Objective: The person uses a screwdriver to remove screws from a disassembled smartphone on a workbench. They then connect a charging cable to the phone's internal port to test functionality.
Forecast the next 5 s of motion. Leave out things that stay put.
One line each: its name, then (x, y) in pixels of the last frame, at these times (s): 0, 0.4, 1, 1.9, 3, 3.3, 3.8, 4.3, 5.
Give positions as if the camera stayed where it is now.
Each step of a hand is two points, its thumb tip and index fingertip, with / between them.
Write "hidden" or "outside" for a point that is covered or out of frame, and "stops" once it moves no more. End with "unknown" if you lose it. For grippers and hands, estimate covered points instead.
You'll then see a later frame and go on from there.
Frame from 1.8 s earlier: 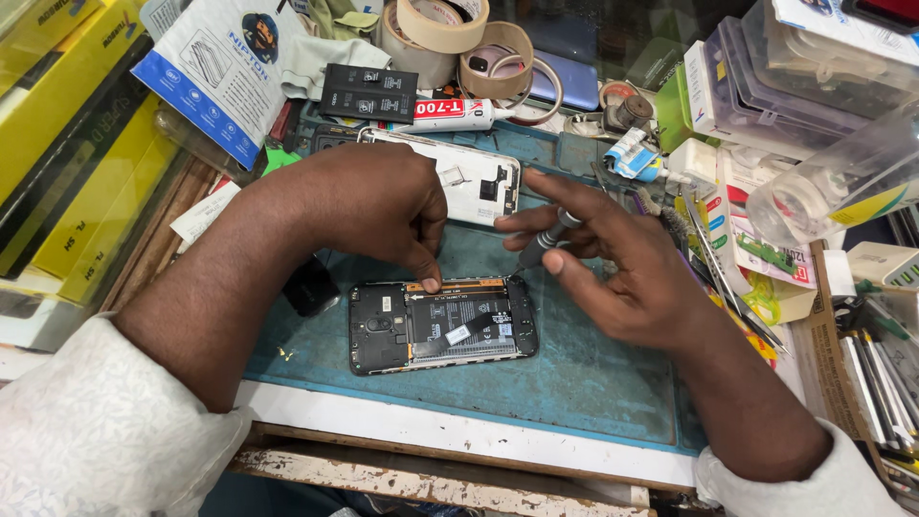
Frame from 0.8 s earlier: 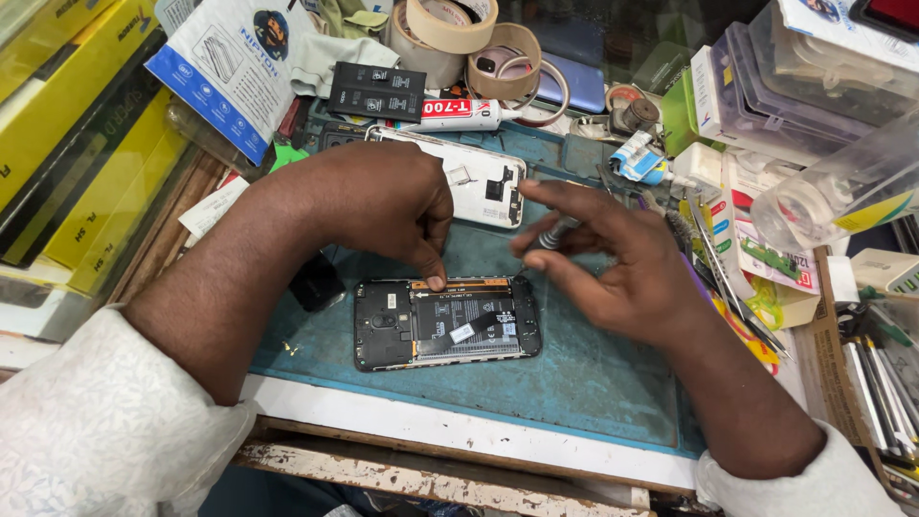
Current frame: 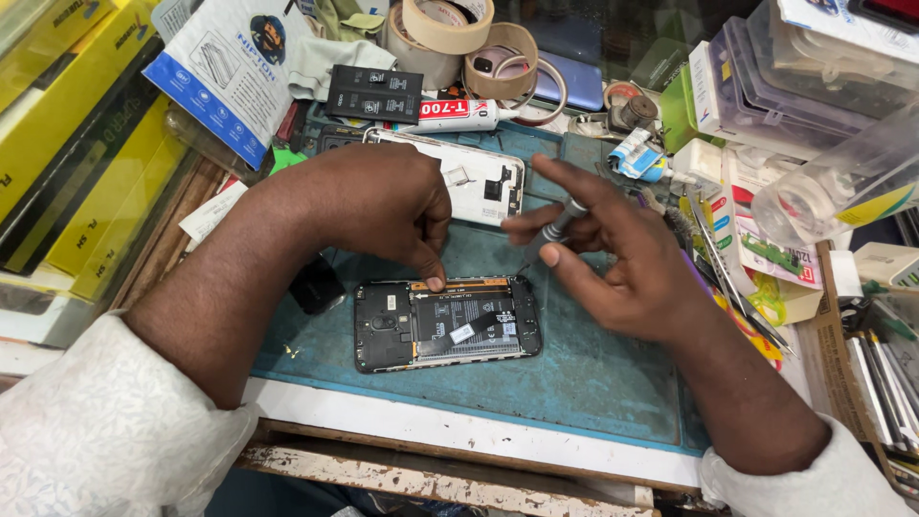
grey precision screwdriver: (553, 231) (559, 236) (556, 231) (555, 239) (562, 231) (582, 217) (595, 212) (596, 208) (593, 205)
left hand: (433, 294)/(417, 260) (429, 294)/(421, 260) (428, 293)/(419, 261) (429, 298)/(420, 264) (481, 281)/(486, 267) (477, 255)/(482, 246) (493, 241)/(490, 241) (504, 230)/(496, 255) (501, 229)/(491, 252)
right hand: (549, 254)/(543, 163) (535, 259)/(539, 185) (537, 261)/(532, 176) (539, 269)/(526, 191) (533, 258)/(563, 176) (551, 241)/(598, 156) (562, 233)/(630, 154) (562, 230)/(629, 155) (571, 228)/(625, 133)

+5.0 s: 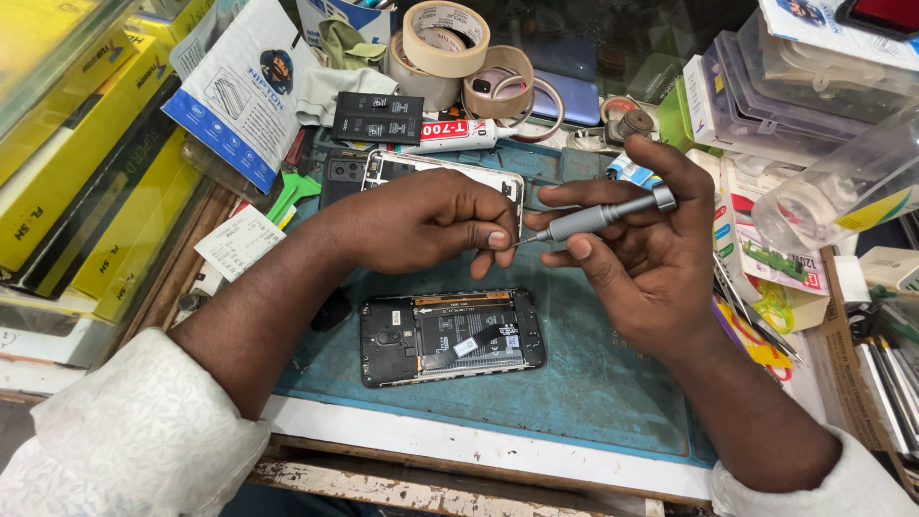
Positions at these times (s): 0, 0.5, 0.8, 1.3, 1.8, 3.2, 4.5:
grey precision screwdriver: (600, 215) (600, 223) (610, 251) (583, 303) (576, 312) (573, 326) (577, 316)
left hand: (509, 240)/(500, 264) (509, 252)/(506, 271) (492, 284)/(491, 267) (458, 311)/(450, 280) stops
right hand: (578, 238)/(630, 145) (565, 247)/(620, 161) (578, 277)/(599, 193) (565, 342)/(543, 282) (561, 357)/(539, 296) (552, 369)/(526, 319) (568, 366)/(538, 300)

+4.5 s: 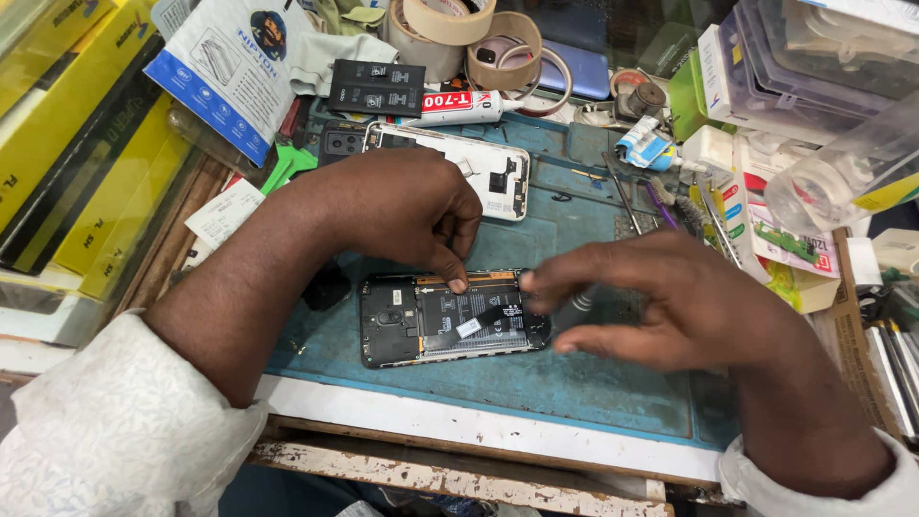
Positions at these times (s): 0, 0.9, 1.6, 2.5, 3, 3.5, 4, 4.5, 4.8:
grey precision screwdriver: (579, 303) (581, 309) (583, 301) (597, 261) (602, 230) (601, 230) (602, 230) (601, 230) (611, 219)
left hand: (452, 294)/(444, 262) (455, 292)/(445, 261) (454, 290)/(446, 259) (460, 295)/(460, 250) (501, 292)/(503, 262) (500, 262)/(506, 255) (500, 265)/(510, 259) (497, 263)/(511, 257) (477, 300)/(479, 260)
right hand: (569, 354)/(539, 286) (585, 348)/(542, 308) (569, 340)/(544, 289) (572, 288)/(561, 228) (572, 253)/(598, 184) (570, 252)/(598, 185) (570, 253)/(600, 181) (577, 253)/(600, 179) (585, 240)/(616, 161)

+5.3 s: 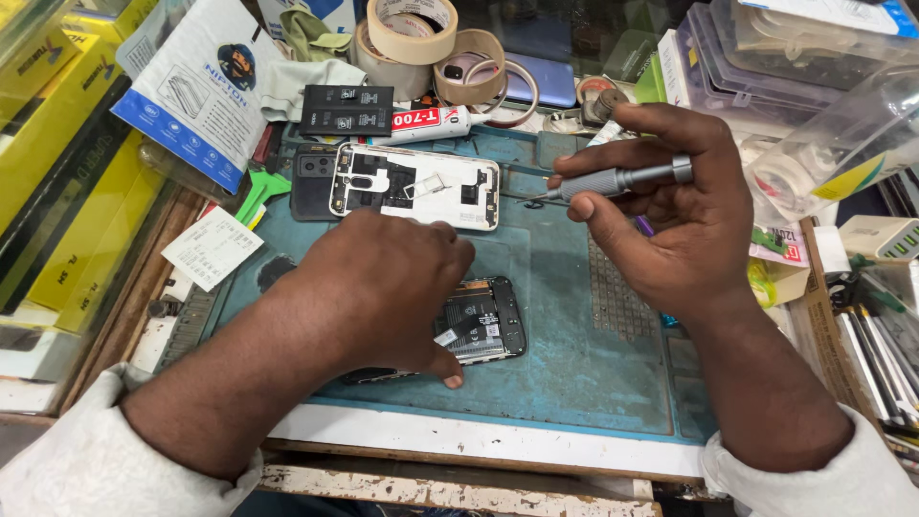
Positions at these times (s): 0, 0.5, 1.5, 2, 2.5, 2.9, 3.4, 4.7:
grey precision screwdriver: (615, 181) (619, 176) (488, 207) (482, 248) (460, 280) (464, 279) (460, 290) (454, 300)
opened black smartphone with exposed battery: (435, 329) (470, 328) (490, 325) stops
left hand: (455, 389)/(447, 264) (485, 376)/(488, 285) (413, 288)/(412, 271) (403, 277)/(393, 242) (413, 250)/(389, 222) (417, 246)/(392, 219) (420, 242)/(398, 218) (414, 232)/(407, 210)
right hand: (582, 198)/(631, 123) (585, 186)/(640, 103) (479, 232)/(488, 156) (475, 275)/(475, 187) (459, 310)/(446, 228) (459, 303)/(445, 222) (455, 314)/(434, 236) (441, 332)/(411, 256)

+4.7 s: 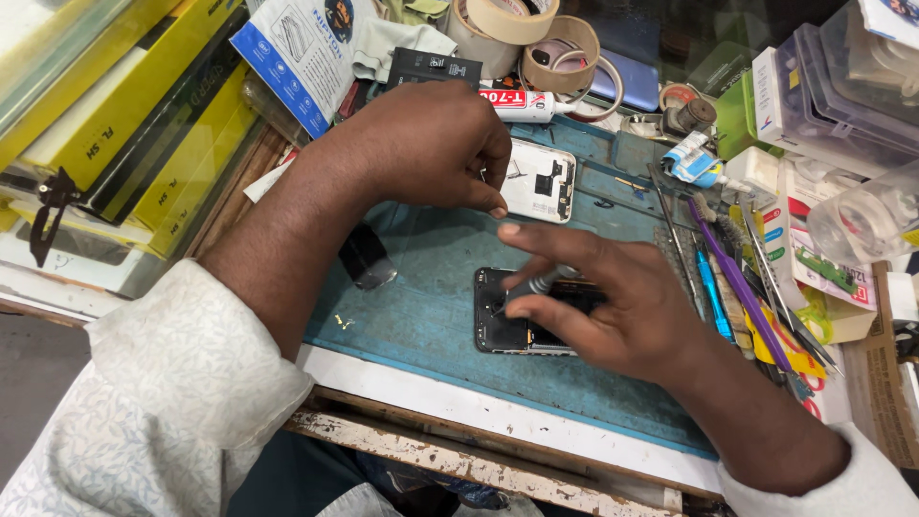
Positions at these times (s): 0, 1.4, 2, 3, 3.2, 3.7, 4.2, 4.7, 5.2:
grey precision screwdriver: (543, 283) (662, 224) (679, 287) (659, 242) (622, 256) (642, 253) (655, 235) (660, 215) (663, 219)
left hand: (485, 208)/(481, 184) (483, 196)/(483, 180) (481, 195)/(476, 180) (513, 232)/(519, 216) (537, 256)/(555, 245) (556, 244)/(557, 235) (535, 245)/(544, 244) (538, 235)/(547, 240) (540, 234)/(552, 241)
right hand: (517, 313)/(513, 232) (642, 256)/(644, 158) (657, 327)/(629, 310) (619, 278)/(619, 259) (577, 272)/(587, 252) (588, 242)/(590, 221) (666, 209)/(638, 220) (692, 195)/(650, 200) (688, 207)/(647, 203)

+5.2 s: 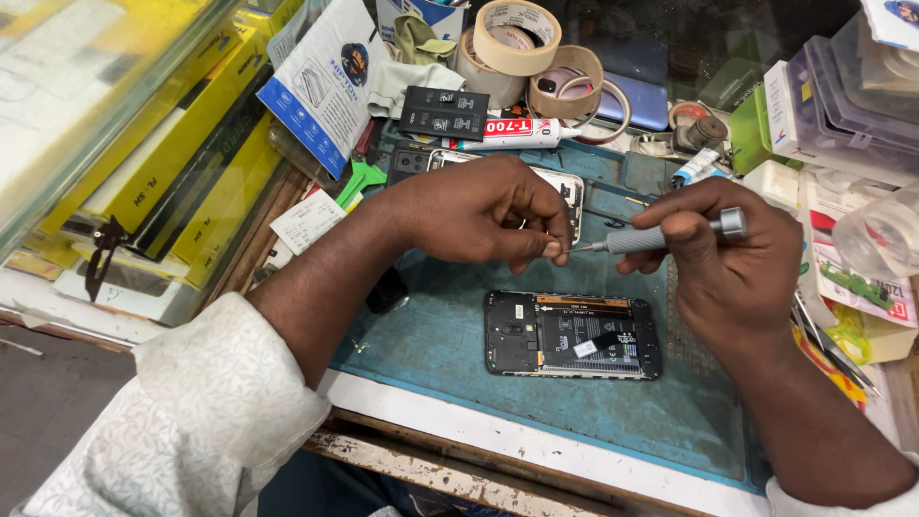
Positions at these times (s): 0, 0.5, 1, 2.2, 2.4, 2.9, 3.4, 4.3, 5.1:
grey precision screwdriver: (661, 237) (646, 228) (642, 214) (561, 296) (561, 302) (541, 312) (534, 302) (546, 298) (734, 210)
left hand: (544, 254)/(557, 260) (543, 259)/(552, 261) (558, 268)/(563, 267) (481, 294)/(472, 265) (483, 289)/(474, 260) (522, 213)/(504, 194) (520, 181)/(498, 166) (511, 197)/(499, 181) (499, 203)/(489, 185)
right hand: (680, 225)/(648, 222) (627, 242)/(655, 205) (637, 233)/(687, 139) (563, 322)/(550, 247) (552, 331)/(542, 265) (549, 333)/(525, 246) (541, 324)/(512, 240) (534, 333)/(516, 255) (700, 233)/(735, 135)

